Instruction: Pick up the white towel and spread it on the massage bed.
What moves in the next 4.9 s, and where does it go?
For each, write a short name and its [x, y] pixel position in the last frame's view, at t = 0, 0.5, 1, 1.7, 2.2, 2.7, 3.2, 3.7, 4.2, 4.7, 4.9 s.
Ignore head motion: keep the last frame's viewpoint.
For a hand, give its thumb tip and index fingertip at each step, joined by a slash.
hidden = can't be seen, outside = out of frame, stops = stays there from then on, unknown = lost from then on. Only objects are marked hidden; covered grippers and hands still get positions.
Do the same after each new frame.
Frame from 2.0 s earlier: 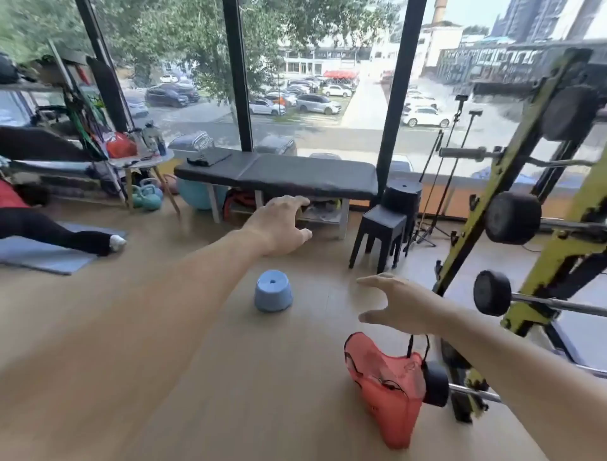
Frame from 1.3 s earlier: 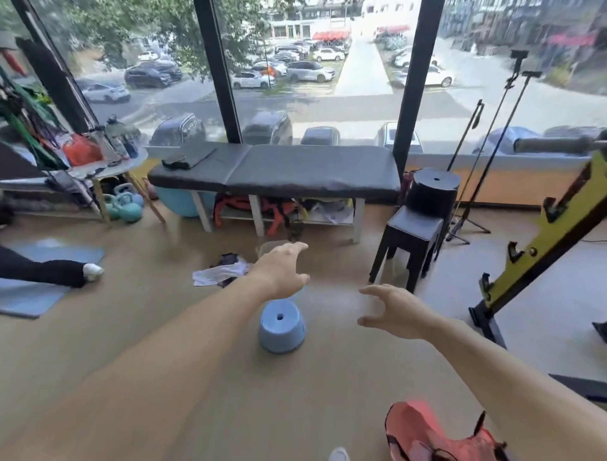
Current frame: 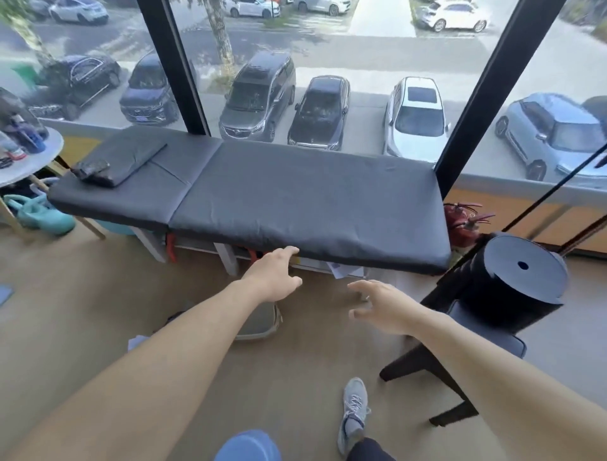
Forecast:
white towel: [137, 342] [137, 342] [137, 342] [137, 342] [137, 342] [137, 342] [137, 342] [137, 342] [137, 342] [192, 339] [183, 330]
left hand: [300, 278]/[297, 249] [297, 209]/[286, 192] [218, 214]/[205, 205] [161, 239]/[147, 235] [150, 221]/[143, 217] [79, 284]/[87, 273] [110, 306]/[121, 295] [169, 324]/[171, 315] [177, 348]/[183, 332] [187, 330]/[183, 330] [188, 314]/[183, 316]
right hand: [350, 312]/[348, 284] [348, 221]/[342, 207] [271, 193]/[261, 186] [197, 203]/[186, 201] [188, 207]/[182, 204] [135, 283]/[144, 275] [150, 307]/[161, 298] [193, 310]/[194, 304] [198, 340]/[194, 331] [199, 323]/[200, 322] [197, 309]/[198, 309]

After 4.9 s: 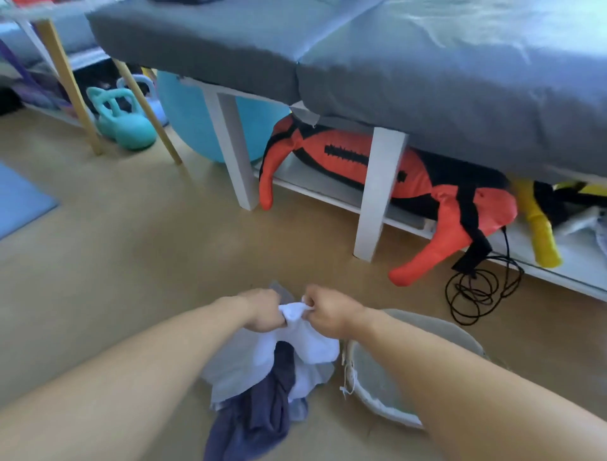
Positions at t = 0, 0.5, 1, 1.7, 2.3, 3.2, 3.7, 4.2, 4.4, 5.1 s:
white towel: [261, 350] [537, 351] outside outside outside outside outside outside outside outside
left hand: [285, 318]/[272, 319] [445, 217]/[420, 237] outside outside outside outside outside outside outside outside/[552, 18]
right hand: [306, 311]/[310, 312] [497, 251]/[499, 209] outside outside outside outside outside outside outside outside

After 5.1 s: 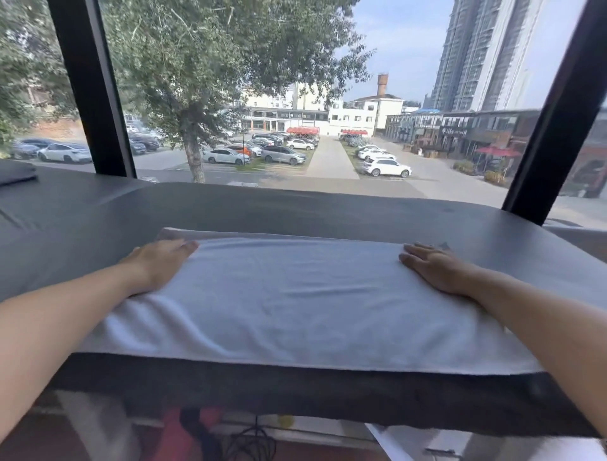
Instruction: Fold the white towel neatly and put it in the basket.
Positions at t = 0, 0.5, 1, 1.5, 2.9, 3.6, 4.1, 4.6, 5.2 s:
white towel: [308, 302] [312, 301] [299, 301] [379, 291] [347, 365] [354, 355] [349, 353] [336, 346] [325, 330]
left hand: [196, 238]/[189, 242] [180, 254]/[170, 231] [521, 387]/[522, 347] unknown
right hand: [402, 256]/[406, 247] [433, 260]/[440, 253] [425, 258]/[444, 256] [507, 246]/[505, 239] [263, 275]/[289, 271] [309, 246]/[319, 248] [301, 245]/[305, 255] [309, 241]/[313, 240] [344, 196]/[342, 191]

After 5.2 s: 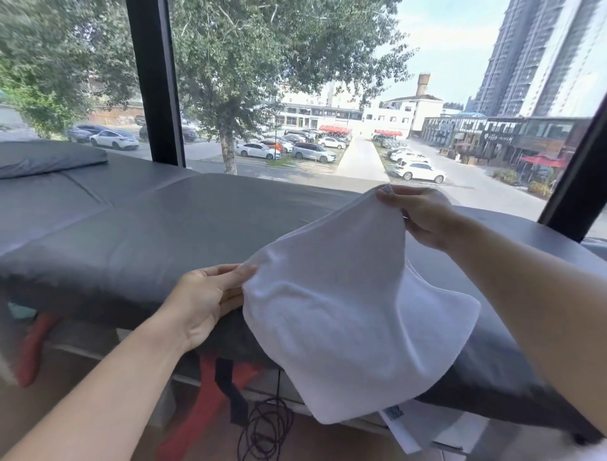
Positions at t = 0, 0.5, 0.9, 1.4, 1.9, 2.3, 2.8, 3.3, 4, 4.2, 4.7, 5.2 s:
white towel: [351, 309] [367, 309] [362, 307] [343, 295] [344, 264] [344, 270] [357, 288] [355, 287] [342, 286] [344, 286] [338, 290] [360, 290]
left hand: [256, 270]/[257, 269] [268, 255]/[252, 249] [260, 261]/[253, 257] [258, 215]/[254, 214] [273, 206]/[267, 199] [270, 202]/[267, 214] [284, 290]/[276, 279] [290, 264]/[254, 245] [262, 264]/[268, 248] [278, 254]/[263, 245] [349, 327]/[322, 262] [343, 265]/[325, 250]
right hand: [377, 195]/[375, 191] [382, 184]/[383, 179] [395, 180]/[400, 178] [414, 193]/[413, 189] [411, 207]/[409, 205] [417, 219]/[416, 217] [427, 277]/[427, 260] [414, 269]/[414, 260] [431, 290]/[411, 271] [439, 287]/[423, 265] [362, 273]/[356, 256] [418, 241]/[432, 251]

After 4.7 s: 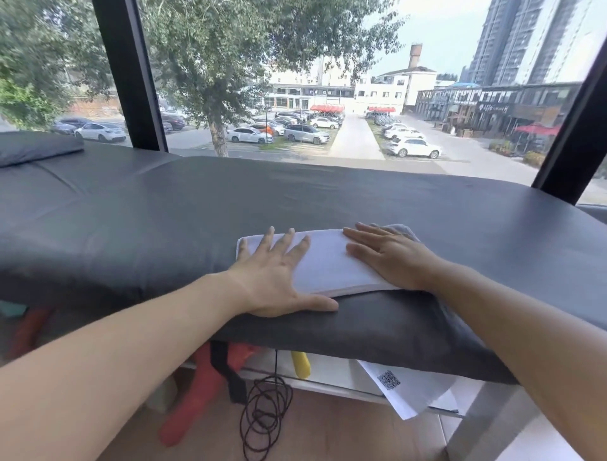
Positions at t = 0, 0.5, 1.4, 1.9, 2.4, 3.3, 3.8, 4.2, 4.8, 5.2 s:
white towel: [324, 263] [345, 262] [335, 258] [327, 259] [314, 261] [326, 238] [298, 238] [293, 251] [296, 254] [298, 262]
left hand: [334, 299]/[307, 236] [325, 237]/[309, 223] [285, 213]/[291, 217] [284, 225]/[278, 221] [280, 224]/[272, 203] [299, 218]/[273, 197] [271, 223]/[278, 221] [255, 251]/[271, 239] [282, 268]/[274, 210] [285, 284]/[285, 238]
right hand: [348, 245]/[343, 228] [406, 209]/[421, 219] [313, 222]/[315, 211] [319, 208]/[312, 207] [310, 252]/[324, 222] [342, 234]/[337, 209] [320, 241]/[312, 238] [331, 248]/[330, 243] [328, 234]/[325, 232] [309, 289]/[301, 239]

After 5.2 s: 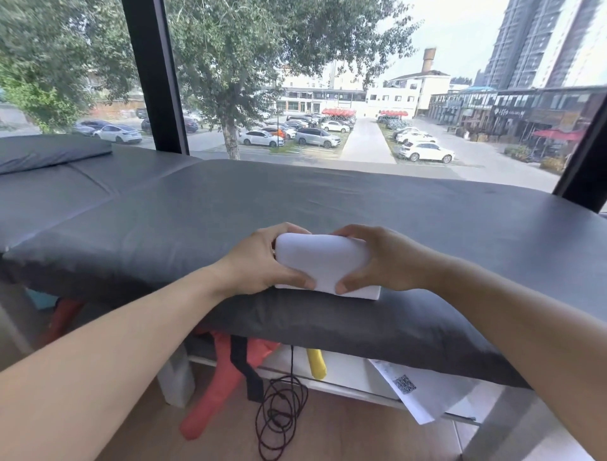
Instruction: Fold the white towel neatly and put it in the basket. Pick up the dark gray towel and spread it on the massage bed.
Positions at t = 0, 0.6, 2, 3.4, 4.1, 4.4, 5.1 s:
white towel: [325, 264] [277, 259] outside outside outside stops
dark purplish-gray towel: hidden hidden outside outside outside outside [122, 441]
left hand: [313, 285]/[313, 241] [270, 298]/[272, 269] outside outside outside outside [122, 309]/[138, 295]
right hand: [337, 290]/[327, 241] [307, 265]/[304, 233] outside outside outside outside [208, 312]/[201, 294]

